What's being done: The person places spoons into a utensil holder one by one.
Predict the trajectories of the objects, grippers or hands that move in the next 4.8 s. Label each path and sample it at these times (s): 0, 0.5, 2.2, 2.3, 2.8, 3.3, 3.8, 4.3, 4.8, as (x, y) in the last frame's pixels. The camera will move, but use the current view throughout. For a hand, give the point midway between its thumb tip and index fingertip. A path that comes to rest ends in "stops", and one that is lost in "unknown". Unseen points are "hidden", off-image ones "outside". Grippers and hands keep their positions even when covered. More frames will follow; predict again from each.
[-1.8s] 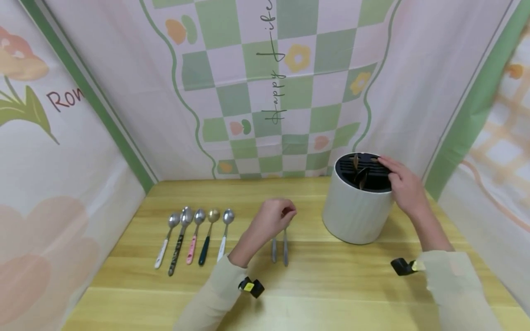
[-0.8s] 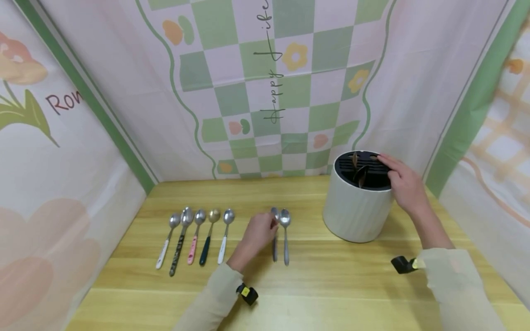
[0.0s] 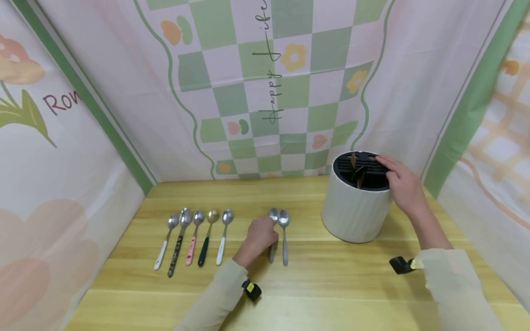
all-metal silver spoon: (272, 236) (271, 236) (294, 215) (297, 215) (309, 210) (322, 203) (337, 192) (357, 179) (382, 164)
left hand: (284, 237) (283, 236) (307, 217) (309, 216) (320, 211) (332, 204) (349, 190) (369, 173) (396, 156)

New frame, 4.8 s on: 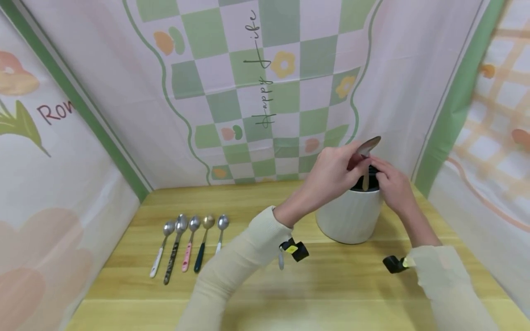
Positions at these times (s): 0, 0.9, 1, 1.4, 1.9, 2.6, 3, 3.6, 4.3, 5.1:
all-metal silver spoon: (281, 257) (281, 257) (281, 257) (281, 257) (281, 257) (281, 257) (281, 257) (281, 257) (281, 257) (271, 244)
left hand: (382, 156) (390, 156) (389, 158) (387, 161) (372, 163) (372, 166) (355, 173) (322, 193) (292, 222) (287, 242)

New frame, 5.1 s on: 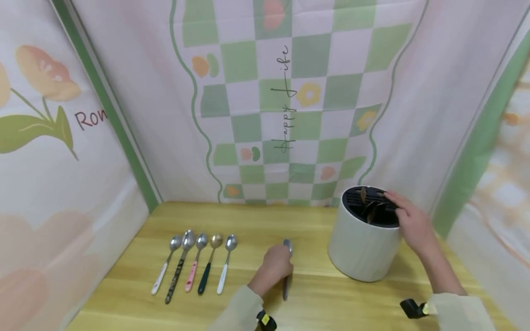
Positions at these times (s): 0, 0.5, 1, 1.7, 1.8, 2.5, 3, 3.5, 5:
all-metal silver spoon: (287, 268) (290, 266) (305, 250) (337, 222) (342, 217) (385, 198) (396, 200) (394, 198) hidden
left hand: (298, 268) (299, 264) (316, 247) (346, 216) (351, 211) (391, 191) (402, 191) (402, 189) unknown

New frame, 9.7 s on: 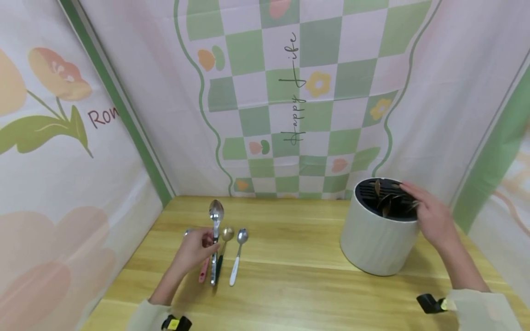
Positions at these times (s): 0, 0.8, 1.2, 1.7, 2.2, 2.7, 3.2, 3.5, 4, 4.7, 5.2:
large spoon with black patterned handle: (215, 243) (237, 238) (251, 232) (269, 224) (291, 210) (318, 195) (343, 176) (356, 167) (366, 172) (366, 189) (359, 189)
left hand: (229, 245) (252, 238) (266, 234) (284, 227) (306, 213) (333, 198) (358, 179) (370, 168) (380, 176) (376, 201) (368, 200)

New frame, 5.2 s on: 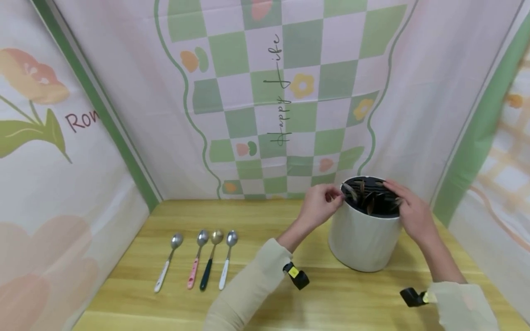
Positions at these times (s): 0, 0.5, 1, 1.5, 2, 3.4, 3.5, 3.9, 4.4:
white-handled spoon: (228, 259) (228, 259) (228, 259) (228, 259) (228, 259) (228, 251) (231, 251) (245, 246) (268, 238)
left hand: (353, 198) (321, 214) (290, 227) (267, 238) (244, 252) (243, 262) (246, 261) (259, 256) (275, 250)

